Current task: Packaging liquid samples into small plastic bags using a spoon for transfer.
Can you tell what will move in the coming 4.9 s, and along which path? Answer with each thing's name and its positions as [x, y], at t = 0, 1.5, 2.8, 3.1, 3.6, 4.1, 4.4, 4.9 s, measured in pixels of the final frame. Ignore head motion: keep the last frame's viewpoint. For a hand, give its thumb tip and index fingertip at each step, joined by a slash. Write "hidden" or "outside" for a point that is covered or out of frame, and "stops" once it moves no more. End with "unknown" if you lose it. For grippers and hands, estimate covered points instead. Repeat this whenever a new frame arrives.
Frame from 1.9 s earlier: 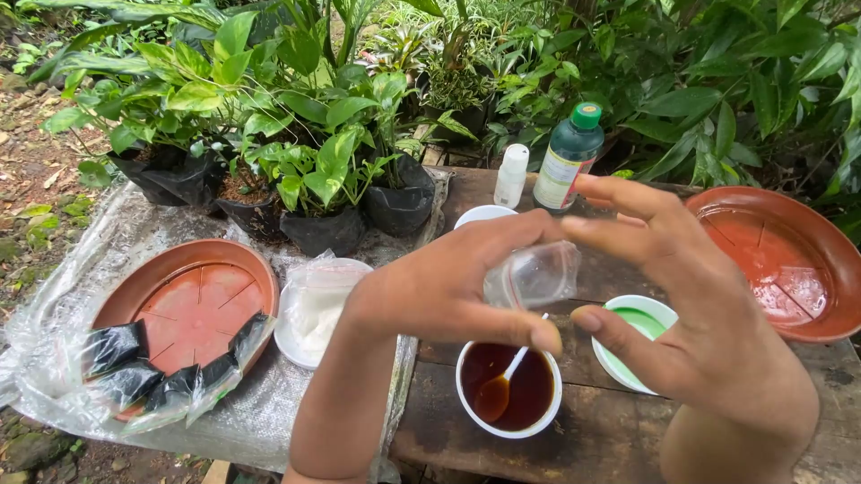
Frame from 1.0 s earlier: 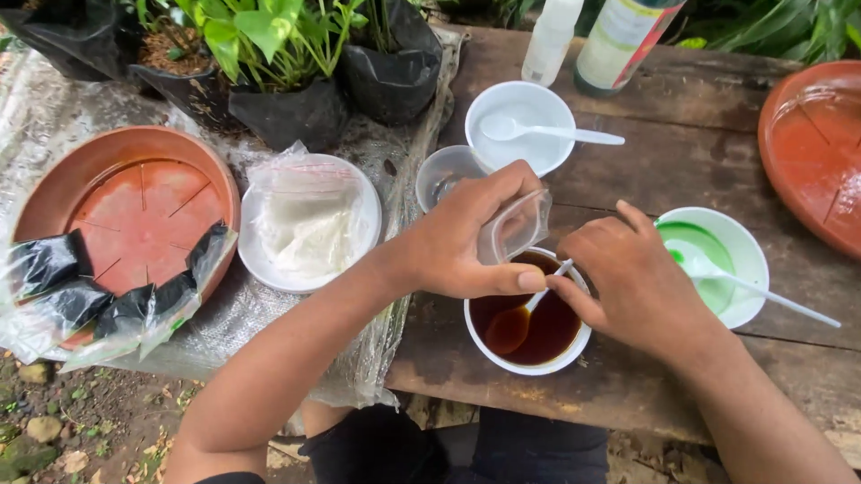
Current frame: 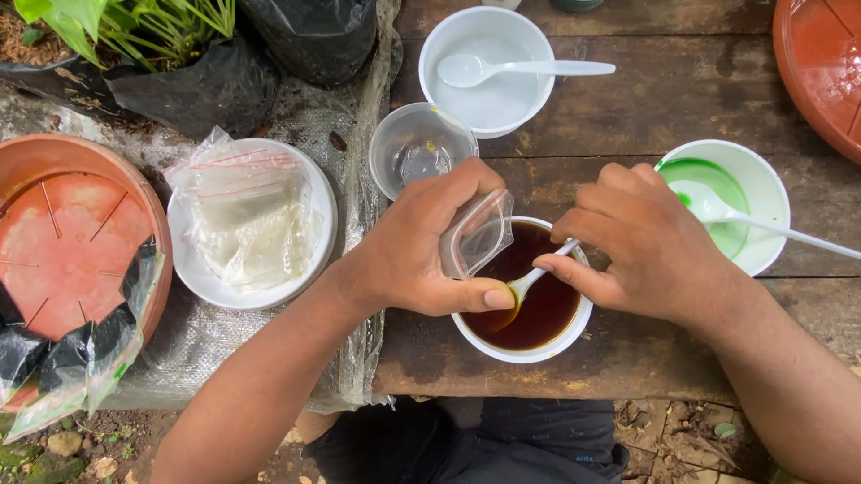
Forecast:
small clear zip bag: [478, 234] [482, 244] [502, 296] [511, 302] [521, 290] [516, 256] [514, 260] [426, 226]
white plastic spoon, stained yellow: [530, 278] [569, 257] [587, 244] [589, 253] [595, 247] [593, 260] [593, 270] [582, 205]
left hand: [512, 300]/[489, 223] [519, 326]/[499, 222] [522, 375]/[522, 247] [542, 345]/[519, 252] [550, 344]/[539, 243] [551, 347]/[528, 246] [550, 343]/[528, 246] [482, 264]/[434, 193]
right hand: [539, 262]/[568, 244] [579, 229]/[621, 226] [661, 259]/[679, 218] [664, 268]/[677, 226] [675, 267]/[687, 222] [674, 270]/[690, 232] [674, 276]/[688, 237] [629, 163]/[646, 186]

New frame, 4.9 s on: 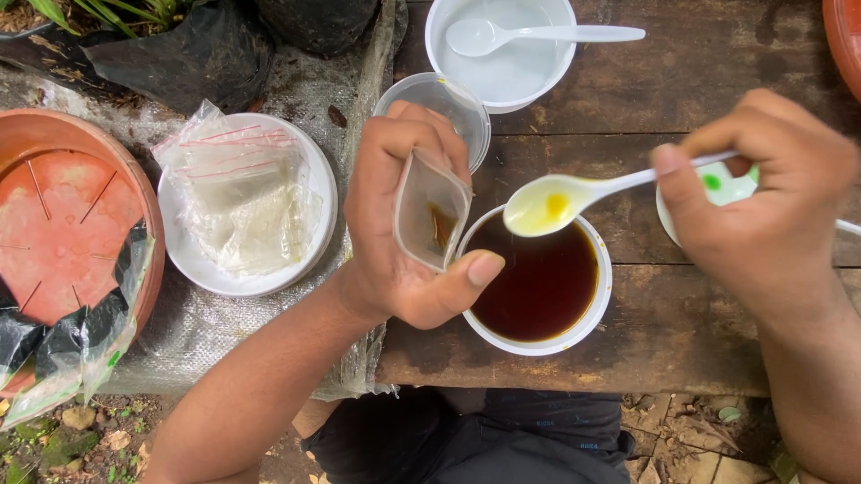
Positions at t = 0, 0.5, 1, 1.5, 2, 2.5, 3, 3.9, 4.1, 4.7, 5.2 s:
small clear zip bag: [432, 211] [466, 226] [475, 227] [498, 224] [519, 249] [532, 282] [532, 278] [527, 249] [480, 221] [467, 198] [470, 204]
white plastic spoon, stained yellow: [605, 187] [561, 228] [570, 245] [603, 280] [631, 263] [617, 229] [614, 234] [616, 245] [669, 208] [570, 213] [566, 245]
left hand: [496, 256]/[442, 174] [520, 270]/[475, 191] [528, 277]/[486, 194] [544, 267]/[508, 201] [566, 303]/[541, 233] [572, 330]/[560, 232] [569, 330]/[553, 229] [569, 324]/[547, 223] [535, 267]/[496, 198] [526, 228]/[473, 173] [529, 234]/[479, 183]
right hand: [657, 141]/[674, 166] [591, 197]/[620, 210] [597, 209]/[632, 222] [637, 220]/[671, 238] [709, 227]/[706, 220] [698, 233]/[700, 199] [702, 237]/[705, 205] [710, 239]/[720, 206] [765, 168]/[763, 184] [594, 193]/[624, 201] [590, 218]/[627, 229]

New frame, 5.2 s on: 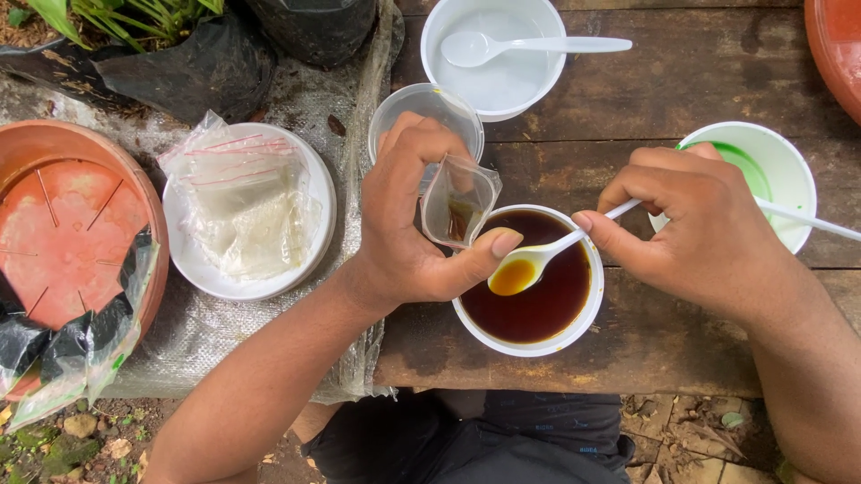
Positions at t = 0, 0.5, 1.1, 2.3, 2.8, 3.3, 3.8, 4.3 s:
small clear zip bag: [459, 203] [463, 205] [466, 208] [506, 233] [511, 280] [519, 272] [514, 252] [464, 211]
white plastic spoon, stained yellow: [558, 245] [562, 267] [571, 279] [623, 251] [613, 231] [605, 233] [597, 244] [654, 207]
left hand: [514, 231]/[467, 183] [515, 232]/[472, 184] [519, 234]/[476, 183] [543, 270]/[514, 219] [560, 318]/[539, 224] [557, 318]/[536, 228] [555, 314]/[535, 229] [512, 251]/[482, 196]
right hand: [580, 218]/[616, 228] [575, 236]/[603, 245] [580, 246]/[609, 252] [686, 216]/[690, 216] [693, 237]/[701, 203] [675, 239]/[692, 207] [674, 248]/[693, 215] [739, 156]/[741, 197]

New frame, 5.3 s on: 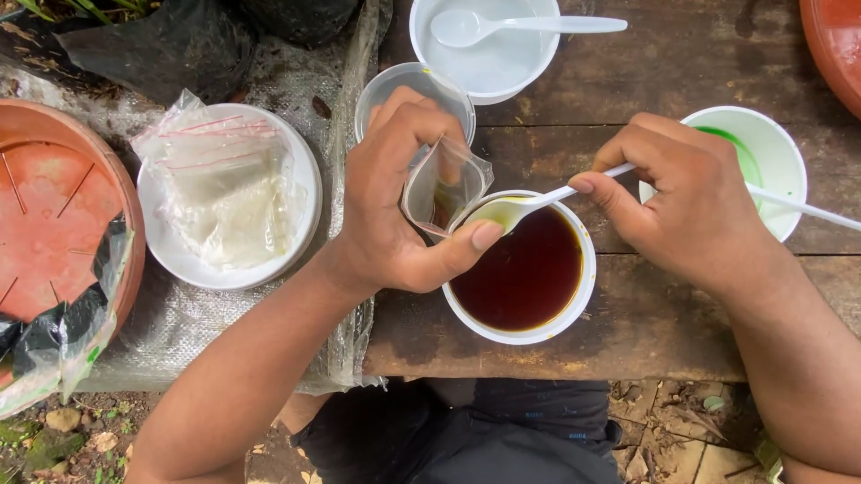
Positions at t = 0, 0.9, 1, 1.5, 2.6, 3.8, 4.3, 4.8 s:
small clear zip bag: [445, 188] [451, 193] [452, 193] [455, 196] [488, 267] [503, 239] [425, 187] [434, 194]
white plastic spoon, stained yellow: [542, 200] [552, 256] [555, 261] [576, 263] [600, 224] [587, 248] [586, 204] [557, 204]
left hand: [496, 222]/[460, 165] [502, 228]/[464, 170] [501, 230]/[464, 173] [507, 234]/[470, 174] [548, 304]/[528, 219] [549, 295]/[519, 223] [479, 204]/[446, 162] [491, 245]/[435, 165]
right hand: [572, 181]/[600, 181] [569, 214]/[604, 225] [570, 219]/[604, 230] [593, 214]/[625, 229] [696, 224]/[685, 192] [685, 253]/[692, 211] [640, 144]/[653, 180] [586, 164]/[617, 188]

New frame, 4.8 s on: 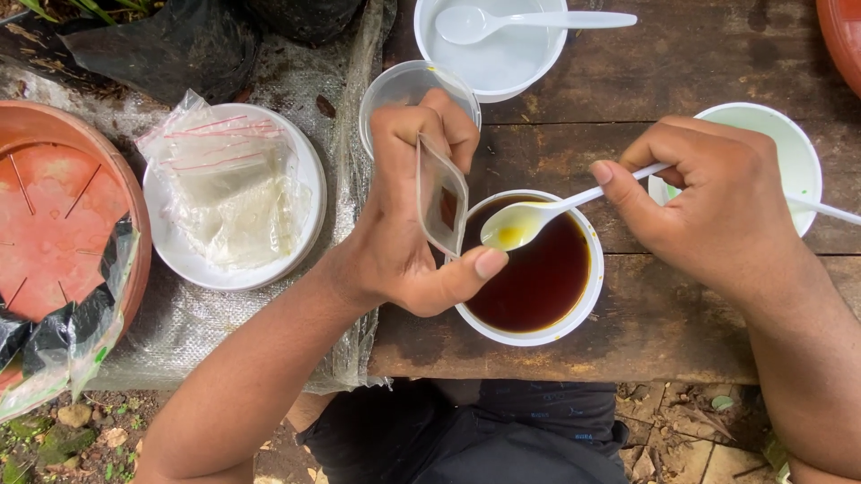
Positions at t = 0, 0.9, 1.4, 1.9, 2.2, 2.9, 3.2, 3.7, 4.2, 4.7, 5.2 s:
small clear zip bag: [441, 198] [452, 203] [455, 204] [455, 205] [455, 205] [488, 204] [496, 215] [492, 241] [495, 244] [479, 221] [458, 209]
white plastic spoon, stained yellow: [565, 204] [567, 254] [576, 259] [578, 260] [580, 260] [609, 271] [617, 228] [589, 193] [581, 206] [625, 144] [604, 194]
left hand: [499, 249]/[443, 168] [507, 260]/[457, 176] [509, 260]/[459, 176] [509, 262]/[458, 178] [510, 265]/[459, 176] [536, 262]/[490, 182] [545, 267]/[497, 202] [540, 297]/[504, 204] [538, 301]/[495, 213] [534, 276]/[478, 208] [510, 260]/[463, 186]
right hand: [595, 164]/[627, 188] [589, 208]/[618, 221] [594, 211]/[629, 227] [595, 208]/[630, 227] [599, 207]/[634, 225] [646, 211]/[665, 238] [695, 189]/[687, 200] [663, 190]/[651, 192] [641, 225]/[643, 208] [713, 132]/[683, 138] [634, 160]/[667, 170]

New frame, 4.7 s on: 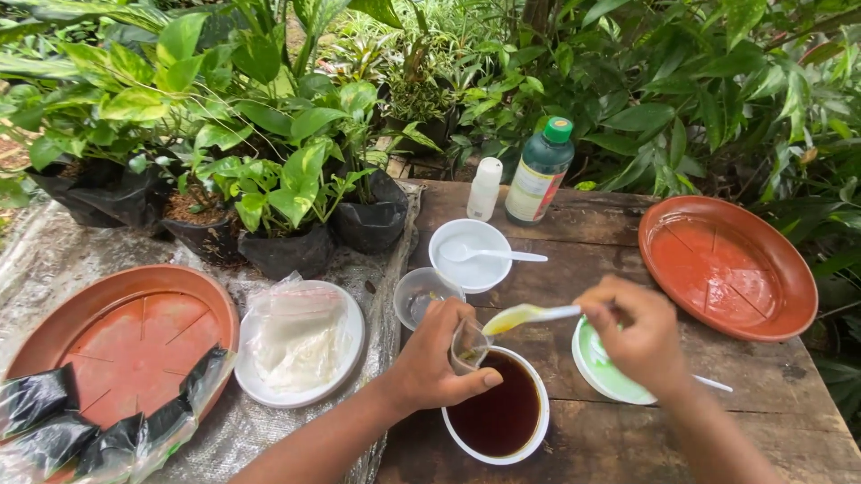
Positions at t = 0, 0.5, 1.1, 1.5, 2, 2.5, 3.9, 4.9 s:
small clear zip bag: [467, 347] [456, 336] [475, 285] [470, 306] [469, 307] [472, 311] [489, 335] [464, 308]
white plastic spoon, stained yellow: [546, 313] [540, 342] [522, 354] [518, 353] [518, 351] [522, 356] [538, 291] [560, 328]
left hand: [499, 377]/[466, 343] [485, 363]/[458, 327] [509, 304]/[474, 278] [504, 330]/[466, 297] [501, 336]/[466, 297] [505, 341]/[468, 300] [514, 368]/[492, 309] [494, 338]/[461, 301]
right hand: [585, 308]/[577, 313] [552, 322]/[573, 330] [545, 330]/[558, 341] [535, 340]/[562, 342] [535, 334]/[557, 336] [537, 336]/[560, 341] [571, 282]/[584, 285] [583, 317]/[595, 318]

